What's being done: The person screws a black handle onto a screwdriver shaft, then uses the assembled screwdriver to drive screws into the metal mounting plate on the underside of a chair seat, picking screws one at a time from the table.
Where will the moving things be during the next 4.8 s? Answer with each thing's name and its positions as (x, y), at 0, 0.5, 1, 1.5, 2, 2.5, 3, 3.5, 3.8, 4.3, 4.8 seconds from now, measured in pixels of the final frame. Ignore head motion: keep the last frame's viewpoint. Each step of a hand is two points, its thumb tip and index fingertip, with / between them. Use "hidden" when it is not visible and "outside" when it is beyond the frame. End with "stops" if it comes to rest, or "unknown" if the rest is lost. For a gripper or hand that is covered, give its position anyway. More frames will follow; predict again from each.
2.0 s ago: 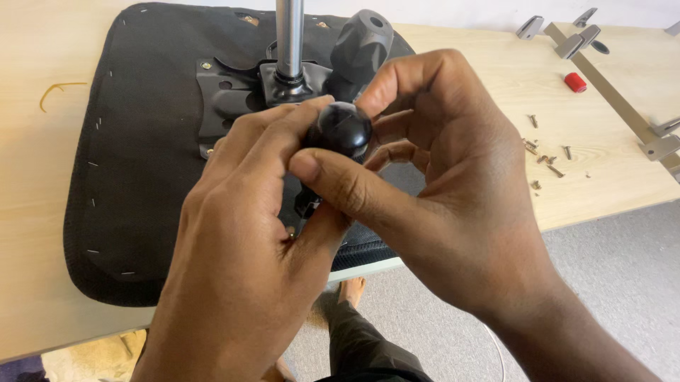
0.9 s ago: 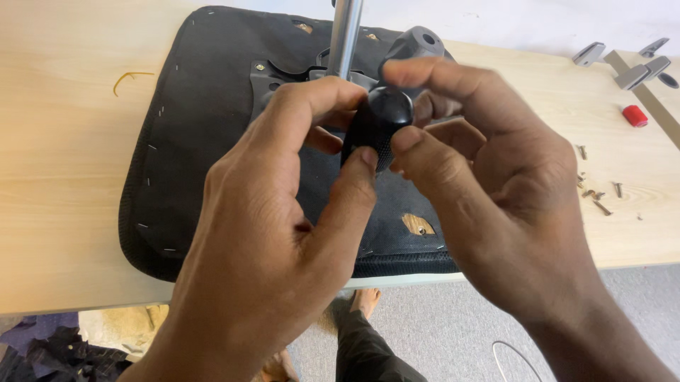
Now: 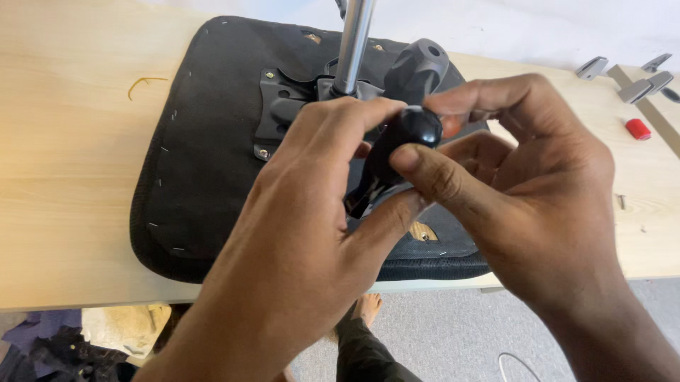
black-handled screwdriver: (391, 154) (391, 146) (387, 142) (378, 137) (384, 139) (387, 135) (383, 142) (391, 150) (382, 163) (391, 147) (388, 157)
left hand: (432, 191)/(405, 100) (406, 183)/(382, 80) (400, 178)/(391, 104) (405, 169)/(372, 79) (400, 176)/(380, 101) (399, 170)/(382, 92) (414, 186)/(398, 96) (409, 178)/(378, 79) (426, 201)/(395, 93) (400, 181)/(400, 116) (414, 187)/(400, 123)
right hand: (412, 162)/(431, 111) (407, 160)/(416, 107) (397, 167)/(407, 98) (381, 161)/(416, 101) (376, 160)/(417, 113) (380, 154)/(416, 114) (397, 145)/(408, 107) (410, 142)/(426, 112) (390, 152)/(414, 118) (410, 144)/(408, 106) (411, 135)/(421, 94)

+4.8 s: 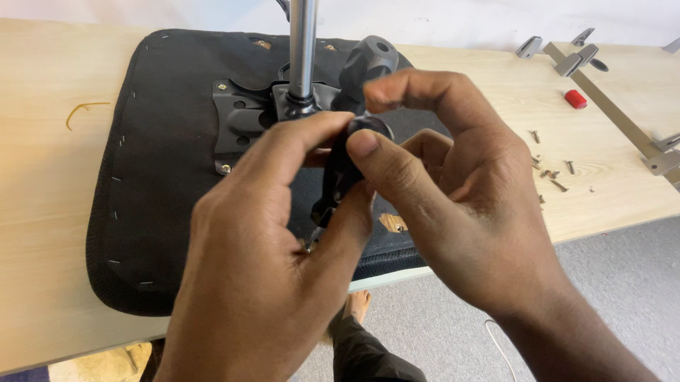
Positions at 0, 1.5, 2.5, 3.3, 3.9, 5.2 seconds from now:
black-handled screwdriver: (343, 164) (340, 154) (341, 130) (365, 146) (353, 152) (338, 139)
left hand: (372, 192)/(351, 128) (370, 192)/(335, 112) (347, 174)/(334, 101) (375, 184)/(333, 63) (370, 198)/(315, 103) (358, 181)/(326, 96)
right hand: (362, 142)/(368, 97) (322, 169)/(367, 128) (368, 158)/(370, 80) (364, 156)/(368, 91) (340, 161)/(374, 115) (361, 159)/(365, 85)

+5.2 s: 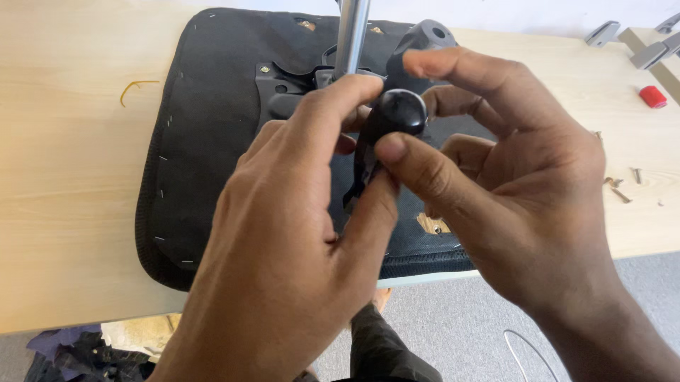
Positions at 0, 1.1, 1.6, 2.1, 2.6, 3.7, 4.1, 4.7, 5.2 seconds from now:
black-handled screwdriver: (381, 134) (391, 141) (378, 146) (375, 129) (368, 135) (371, 152) (379, 159) (386, 165) (383, 148)
left hand: (401, 180)/(374, 88) (409, 185)/(376, 101) (407, 184)/(365, 83) (381, 163)/(358, 93) (394, 169)/(357, 52) (405, 190)/(349, 72) (413, 196)/(388, 135) (427, 191)/(398, 146) (418, 203)/(361, 121)
right hand: (403, 156)/(414, 77) (392, 158)/(420, 104) (371, 169)/(400, 115) (396, 157)/(389, 93) (385, 153)/(381, 97) (394, 160)/(381, 108) (416, 147)/(420, 108) (408, 148)/(418, 115) (404, 160)/(422, 118)

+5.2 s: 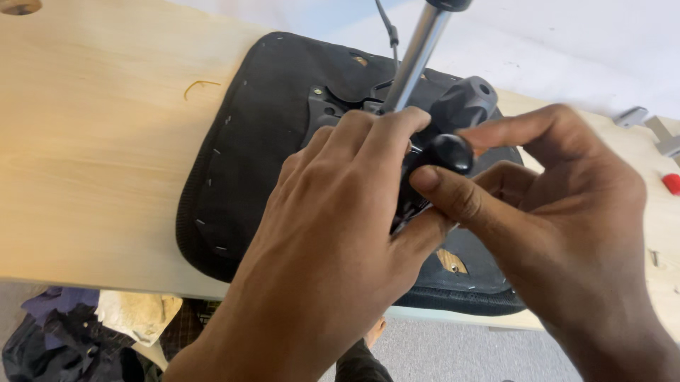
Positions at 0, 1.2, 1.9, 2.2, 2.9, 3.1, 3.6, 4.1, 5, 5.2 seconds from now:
black-handled screwdriver: (428, 168) (417, 167) (418, 178) (432, 169) (424, 158) (414, 146) (419, 143) (441, 149) (424, 150) (424, 164)
left hand: (454, 220)/(412, 140) (452, 213)/(432, 108) (448, 221)/(420, 153) (441, 211)/(407, 169) (446, 189)/(393, 137) (434, 179)/(404, 142) (443, 180)/(419, 108) (459, 179)/(424, 122) (440, 184)/(428, 90) (463, 202)/(443, 96)
right hand: (445, 180)/(467, 147) (429, 188)/(462, 143) (434, 172)/(460, 144) (414, 165)/(442, 146) (414, 165)/(461, 143) (437, 166)/(436, 125) (425, 169)/(429, 104) (425, 158)/(465, 129) (432, 164)/(435, 116) (423, 156)/(458, 129)

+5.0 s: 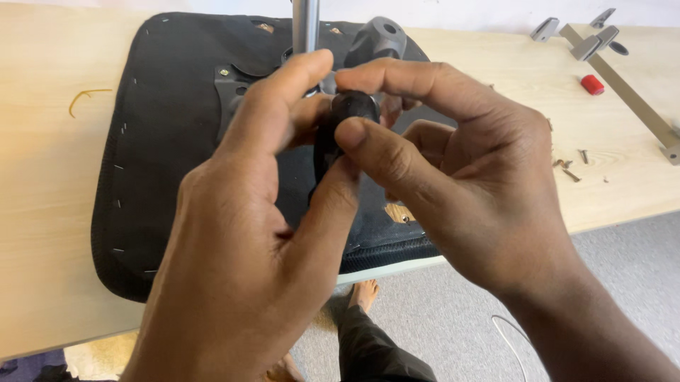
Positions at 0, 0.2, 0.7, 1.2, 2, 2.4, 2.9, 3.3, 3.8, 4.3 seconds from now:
black-handled screwdriver: (338, 133) (341, 149) (324, 133) (334, 144) (354, 141) (353, 136) (355, 137) (344, 135) (352, 132) (350, 141)
left hand: (361, 168)/(324, 65) (387, 182)/(338, 70) (355, 184)/(332, 87) (356, 184)/(326, 87) (386, 176)/(341, 76) (366, 176)/(346, 107) (373, 184)/(338, 108) (366, 177)/(341, 93) (361, 177)/(323, 76) (358, 179)/(350, 120)
right hand: (351, 146)/(345, 92) (340, 140)/(370, 102) (343, 153)/(347, 90) (334, 146)/(335, 90) (345, 146)/(359, 112) (364, 155)/(348, 87) (357, 151)/(370, 101) (353, 164)/(359, 95) (353, 158)/(352, 97) (369, 135)/(357, 82)

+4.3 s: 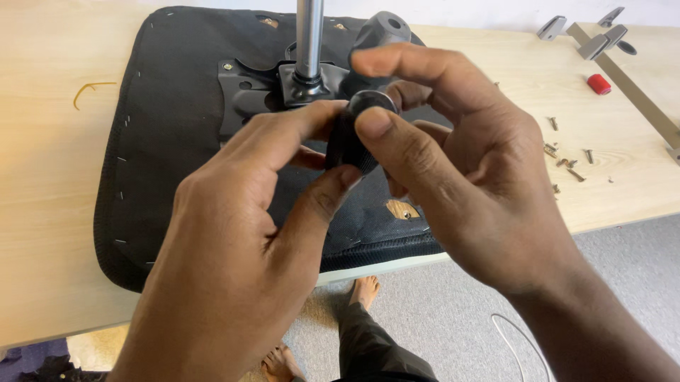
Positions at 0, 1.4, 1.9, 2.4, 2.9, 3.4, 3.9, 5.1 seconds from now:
black-handled screwdriver: (353, 134) (348, 120) (344, 126) (343, 129) (338, 132) (350, 159) (342, 151) (332, 144)
left hand: (360, 171)/(352, 113) (356, 164)/(335, 94) (369, 157)/(341, 94) (368, 168)/(342, 87) (367, 163)/(346, 89) (395, 185)/(357, 102) (381, 182)/(328, 76) (356, 192)/(326, 81)
right hand: (371, 128)/(360, 75) (383, 135)/(372, 70) (374, 124)/(371, 89) (345, 150)/(360, 101) (344, 150)/(359, 102) (343, 141)/(382, 111) (342, 146)/(362, 113) (348, 157)/(364, 103)

